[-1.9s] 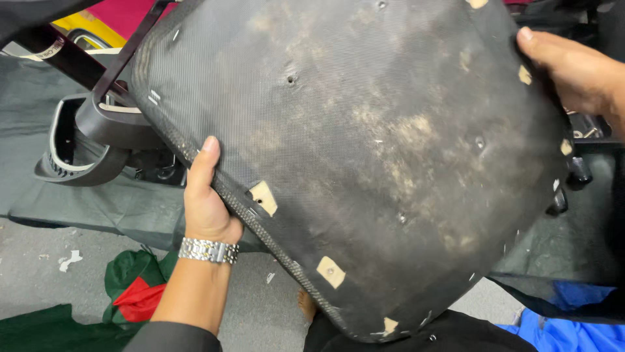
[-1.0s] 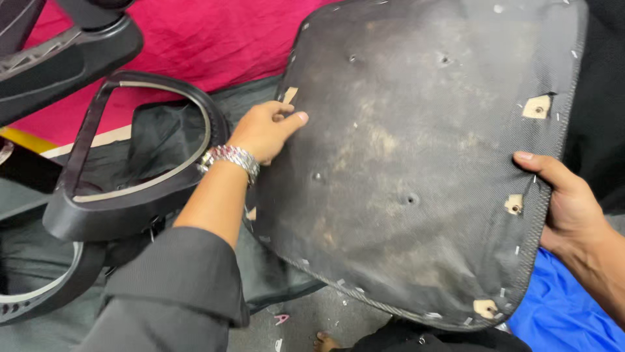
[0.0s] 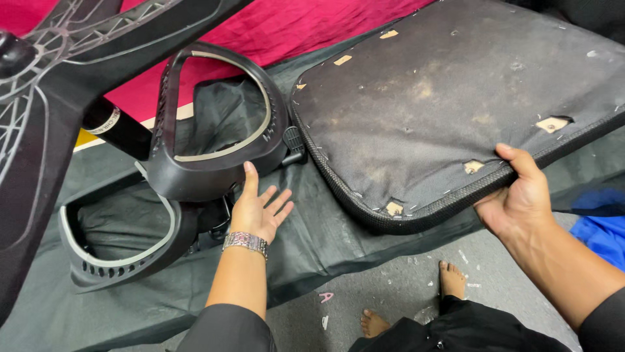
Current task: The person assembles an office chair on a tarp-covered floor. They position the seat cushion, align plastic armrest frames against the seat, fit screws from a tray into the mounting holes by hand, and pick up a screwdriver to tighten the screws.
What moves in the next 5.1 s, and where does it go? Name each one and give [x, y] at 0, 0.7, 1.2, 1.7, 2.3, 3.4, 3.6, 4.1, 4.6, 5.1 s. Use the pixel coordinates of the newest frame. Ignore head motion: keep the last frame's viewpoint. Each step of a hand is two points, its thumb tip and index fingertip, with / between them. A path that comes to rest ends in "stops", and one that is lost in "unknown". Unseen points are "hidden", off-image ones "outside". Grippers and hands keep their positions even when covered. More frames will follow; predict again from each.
black seat cushion: [454, 106] [428, 113] [432, 135] stops
black plastic loop armrest: [217, 119] [192, 119] [191, 133] [295, 151] [450, 179] [473, 231] [468, 219] [463, 197] [477, 245] [460, 257]
left hand: [247, 165]/[255, 180] [193, 146]/[162, 174] [86, 138]/[94, 123] [106, 288]/[131, 209] [290, 243]/[332, 196] [322, 192]/[345, 193] [323, 198]/[345, 197] [314, 204]/[324, 188] [327, 250]/[350, 236] [294, 269]/[319, 266]
right hand: [502, 145]/[485, 141] [456, 176]/[450, 220] [437, 204]/[425, 220] [462, 100]/[400, 138] [564, 128]/[553, 80] [554, 126]/[590, 122] [544, 117]/[556, 125] [566, 109]/[567, 114] [584, 156]/[579, 157] [563, 202]/[549, 206]

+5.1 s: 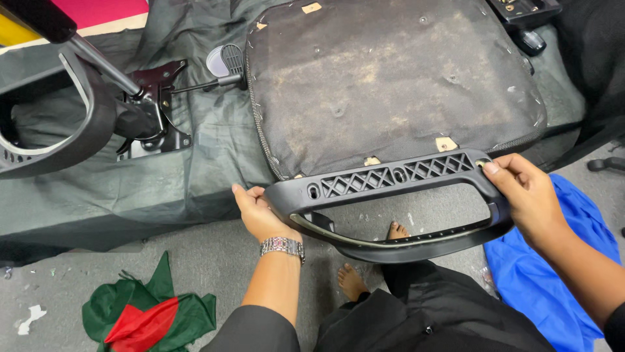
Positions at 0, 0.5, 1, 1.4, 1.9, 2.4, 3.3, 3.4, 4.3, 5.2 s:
black plastic loop armrest: [391, 203] [382, 193] [380, 188] [377, 183] [377, 182] [381, 175] [382, 181] [382, 182] [384, 180] [385, 174]
black tray of screws: [522, 10] [522, 10] [522, 10] [522, 10] [522, 10] [522, 10] [522, 10] [522, 10] [458, 43] [367, 93]
left hand: [236, 193]/[261, 196] [269, 164]/[263, 171] [298, 165]/[267, 162] [291, 165]/[267, 164] [294, 165]/[270, 167] [317, 198]/[298, 168] [342, 175]/[340, 173] [340, 175]/[337, 173] [348, 188]/[339, 169] [330, 197]/[306, 164]
right hand: [498, 166]/[488, 171] [471, 148]/[477, 169] [465, 148]/[490, 142] [454, 141]/[472, 142] [441, 181]/[455, 137] [443, 175]/[458, 132] [490, 54]/[487, 73] [491, 53]/[488, 72] [493, 61]/[494, 81] [377, 185]/[364, 160]

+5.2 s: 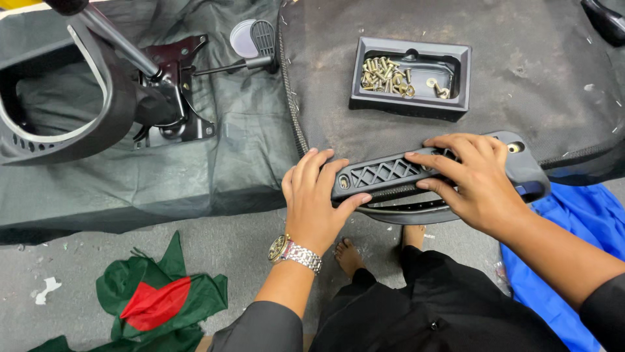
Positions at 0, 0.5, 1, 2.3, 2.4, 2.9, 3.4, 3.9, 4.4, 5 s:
black plastic loop armrest: [435, 176] [433, 178] [427, 175] [425, 178] [424, 178] [421, 181] [420, 182] [422, 180] stops
brass screw: hidden hidden hidden hidden [398, 77] [372, 140] [358, 169] [341, 183] [333, 185] [336, 182]
left hand: [368, 196]/[344, 159] [359, 205]/[346, 166] [358, 203]/[345, 164] [356, 201]/[340, 164] [356, 200]/[340, 165] [353, 201]/[338, 165] [354, 202]/[339, 166] [353, 203]/[339, 167] [347, 202]/[336, 166] [348, 201]/[336, 167]
right hand: [422, 186]/[410, 158] [427, 189]/[415, 157] [427, 188]/[413, 156] [409, 91]/[400, 84] [404, 80]/[403, 70] [375, 144]/[372, 140] [359, 179]/[358, 164] [345, 191]/[352, 178] [341, 194]/[336, 178] [337, 192]/[347, 177]

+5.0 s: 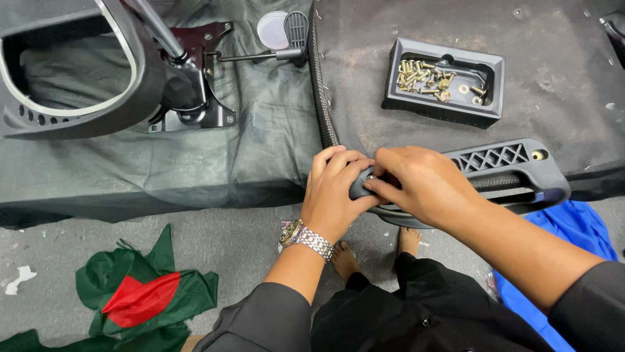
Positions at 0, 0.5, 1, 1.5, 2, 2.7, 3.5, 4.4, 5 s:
right hand: [373, 188]/[382, 173] [374, 194]/[393, 181] [374, 197]/[383, 171] [377, 194]/[372, 174] [375, 190]/[378, 177] [375, 189]/[369, 176] [375, 189]/[371, 177] [372, 193]/[371, 181] [375, 193]/[368, 172]

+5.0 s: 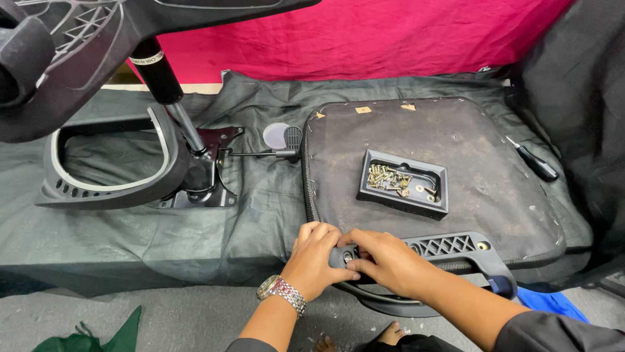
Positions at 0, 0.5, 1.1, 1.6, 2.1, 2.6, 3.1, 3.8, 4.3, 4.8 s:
black plastic loop armrest: [425, 270] [422, 270] [423, 270] [418, 265] [421, 261] [419, 260] [419, 261] [404, 255] [410, 257] [411, 256]
left hand: [356, 278]/[339, 246] [355, 280]/[342, 244] [356, 281]/[343, 246] [356, 275]/[347, 240] [355, 271]/[345, 237] [358, 274]/[347, 239] [357, 276]/[348, 240] [418, 267]/[416, 222] [419, 263]/[413, 231] [417, 262]/[411, 231]
right hand: [353, 268]/[347, 248] [348, 265]/[350, 255] [352, 269]/[349, 258] [356, 263]/[354, 250] [355, 264]/[357, 246] [354, 262]/[353, 252] [354, 256]/[369, 253] [440, 263]/[430, 228] [471, 265]/[468, 220] [478, 280]/[466, 224]

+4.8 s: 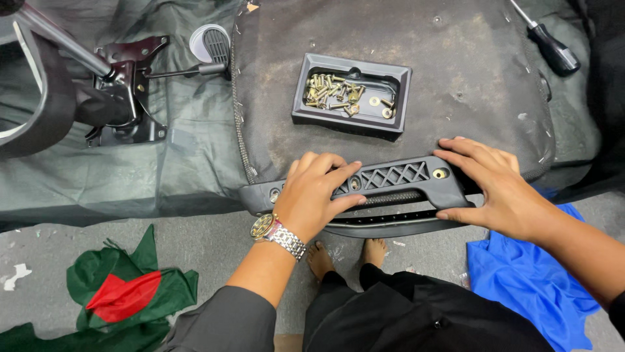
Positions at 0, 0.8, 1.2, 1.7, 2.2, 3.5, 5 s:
left hand: [362, 204]/[358, 167] [360, 201]/[355, 165] [278, 217]/[242, 171] [272, 217]/[249, 171] [288, 210]/[259, 165] [413, 184]/[398, 153] [412, 183]/[403, 152]
right hand: [441, 218]/[435, 151] [443, 218]/[434, 153] [442, 214]/[435, 150] [442, 215]/[436, 153] [443, 214]/[436, 151] [405, 78]/[400, 68] [369, 92]/[360, 79]

